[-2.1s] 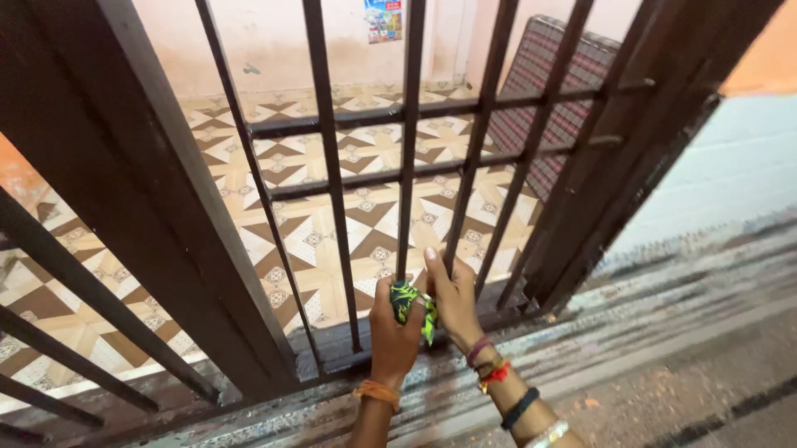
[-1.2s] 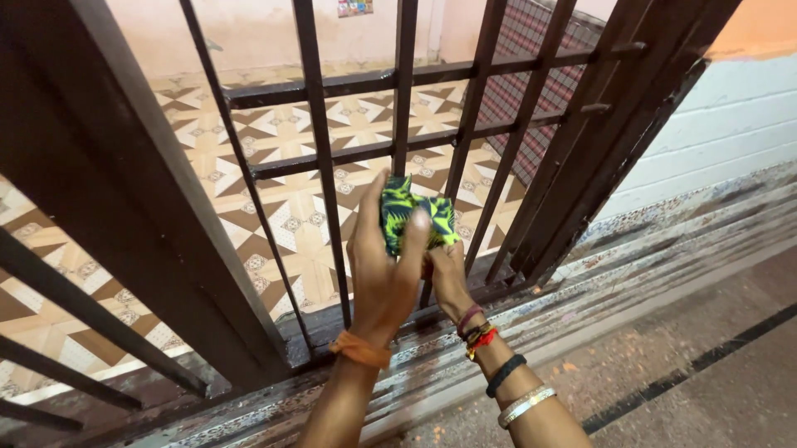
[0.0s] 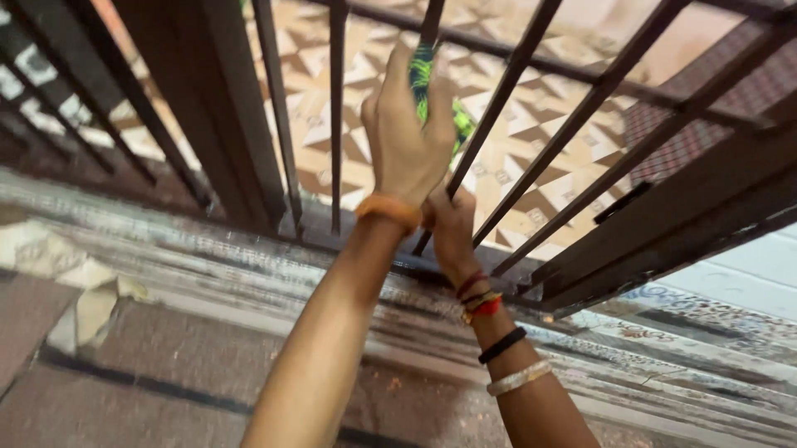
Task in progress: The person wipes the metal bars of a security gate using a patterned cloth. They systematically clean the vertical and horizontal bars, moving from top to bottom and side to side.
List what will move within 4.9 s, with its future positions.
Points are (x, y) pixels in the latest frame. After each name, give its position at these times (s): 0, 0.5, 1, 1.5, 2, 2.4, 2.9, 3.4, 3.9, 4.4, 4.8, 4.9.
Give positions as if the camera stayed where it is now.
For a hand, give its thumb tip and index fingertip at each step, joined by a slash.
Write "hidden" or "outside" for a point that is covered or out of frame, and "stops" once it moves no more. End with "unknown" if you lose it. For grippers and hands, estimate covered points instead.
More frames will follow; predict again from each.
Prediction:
green and black patterned cloth: (433, 95) (411, 171) (398, 219) (417, 197) (444, 199) (401, 223) (408, 222) (414, 220) (470, 184) (392, 221) (404, 212) (405, 171)
right hand: (433, 182)/(433, 203) (441, 173)/(437, 193) (434, 169)/(447, 200) (442, 168)/(441, 196) (458, 167)/(453, 193) (464, 161)/(469, 199) (495, 183)/(489, 207) (489, 170)/(488, 208) (474, 204)/(490, 193) (438, 155)/(445, 188) (440, 159)/(445, 192) (445, 165)/(443, 185)

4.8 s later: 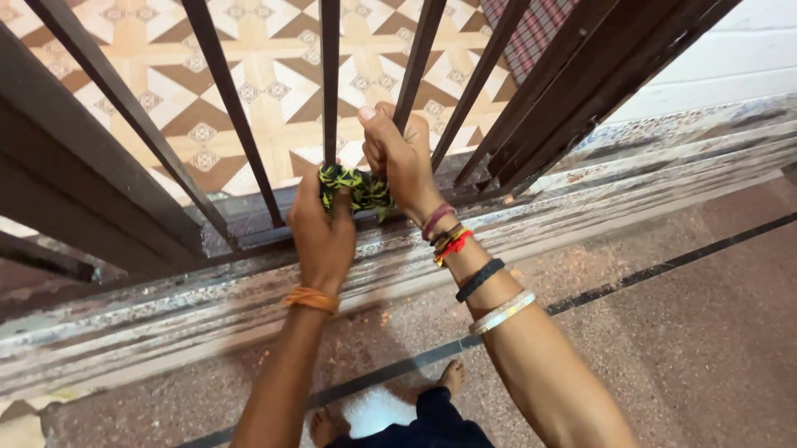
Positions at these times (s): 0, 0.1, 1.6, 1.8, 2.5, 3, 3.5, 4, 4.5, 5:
green and black patterned cloth: (354, 188) (347, 147) (348, 199) (346, 211) (351, 175) (479, 84) (402, 119) (377, 149) (392, 117) (373, 179)
left hand: (350, 178)/(335, 164) (346, 136)/(330, 113) (353, 184)/(334, 168) (352, 209)/(316, 173) (366, 219)/(339, 178) (293, 108)/(221, 56) (276, 65)/(274, 76) (282, 71)/(279, 86) (279, 68)/(282, 105) (274, 73)/(279, 102)
right hand: (369, 113)/(389, 147) (375, 117)/(381, 139) (369, 121)/(381, 154) (375, 124)/(380, 152) (376, 214)/(377, 181) (455, 102)/(493, 69) (412, 108)/(400, 128) (388, 146)/(385, 139) (406, 85)/(390, 110) (369, 173)/(366, 160)

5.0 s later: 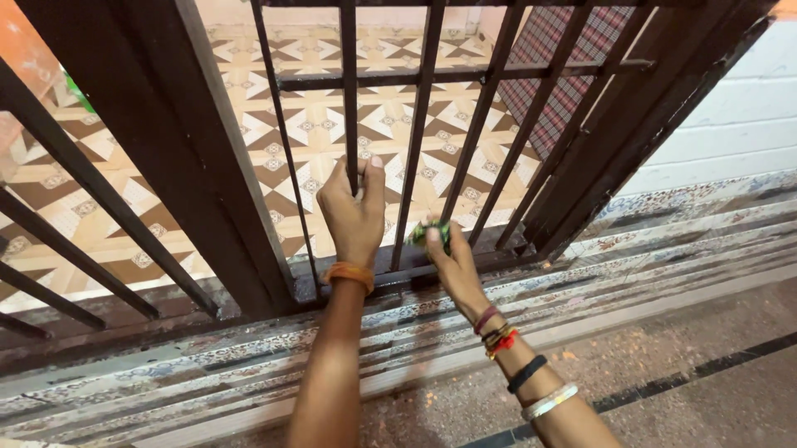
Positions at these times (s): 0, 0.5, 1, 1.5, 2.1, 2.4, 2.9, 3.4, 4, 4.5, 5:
green and black patterned cloth: (432, 234) (471, 111) (442, 214) (429, 239) (457, 166) (431, 243) (464, 144) (438, 226) (475, 146) (438, 227) (446, 222)
right hand: (430, 228)/(427, 220) (471, 104)/(463, 112) (442, 206)/(434, 216) (428, 236)/(429, 227) (457, 159)/(451, 169) (430, 234)/(430, 238) (457, 152)/(456, 147) (441, 211)/(436, 224) (451, 167)/(473, 129) (437, 217)/(436, 225) (428, 230)/(451, 200)

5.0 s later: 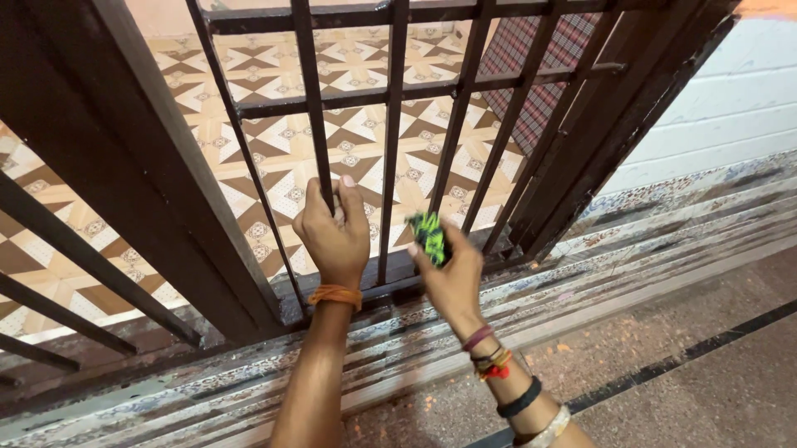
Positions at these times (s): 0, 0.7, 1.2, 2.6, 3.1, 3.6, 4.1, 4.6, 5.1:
green and black patterned cloth: (428, 236) (414, 260) (460, 143) (510, 156) (465, 250) (522, 123) (469, 241) (509, 171) (473, 226)
right hand: (411, 246)/(432, 213) (412, 256)/(415, 255) (437, 156)/(453, 133) (498, 151)/(495, 157) (458, 244)/(459, 248) (506, 122)/(509, 124) (461, 231)/(462, 238) (478, 185)/(494, 162) (461, 232)/(470, 226)

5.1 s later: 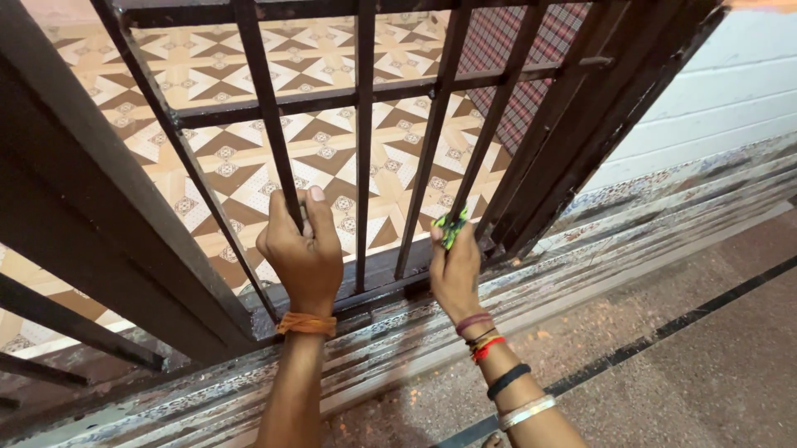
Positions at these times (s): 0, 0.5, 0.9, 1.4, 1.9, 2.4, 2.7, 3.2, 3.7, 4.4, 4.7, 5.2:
green and black patterned cloth: (451, 227) (484, 249) (545, 115) (492, 220) (494, 215) (535, 131) (509, 180) (478, 261) (493, 126) (439, 251) (464, 206) (479, 173)
right hand: (438, 233)/(448, 227) (468, 254)/(476, 240) (518, 112)/(530, 119) (477, 215)/(485, 221) (479, 217)/(488, 205) (526, 110)/(524, 129) (502, 168)/(503, 177) (466, 261)/(483, 240) (478, 125)/(479, 119) (429, 234)/(433, 241) (444, 219)/(461, 183) (456, 173)/(463, 171)

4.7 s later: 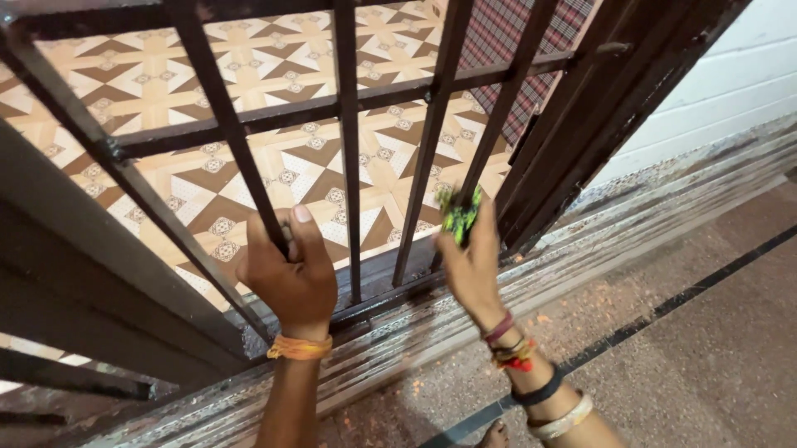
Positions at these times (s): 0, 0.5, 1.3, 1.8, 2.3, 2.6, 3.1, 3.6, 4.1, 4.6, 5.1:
green and black patterned cloth: (460, 213) (475, 179) (467, 233) (405, 245) (412, 300) (395, 215) (352, 295) (345, 179) (349, 232) (357, 293) (359, 353)
left hand: (296, 207)/(299, 232) (298, 208)/(300, 228) (297, 215)/(302, 230) (298, 209)/(301, 232) (303, 233)/(307, 233) (267, 237)/(305, 233) (253, 232)/(304, 236) (249, 222)/(301, 230) (253, 224)/(305, 232) (286, 268)/(295, 235) (361, 372)/(344, 342)
right hand: (438, 228)/(455, 188) (450, 180)/(458, 177) (434, 241)/(445, 222) (389, 239)/(395, 238) (400, 303)/(406, 280) (352, 227)/(366, 206) (342, 291)/(348, 284) (315, 190)/(330, 176) (330, 226)/(340, 222) (355, 301)/(353, 284) (382, 348)/(348, 326)

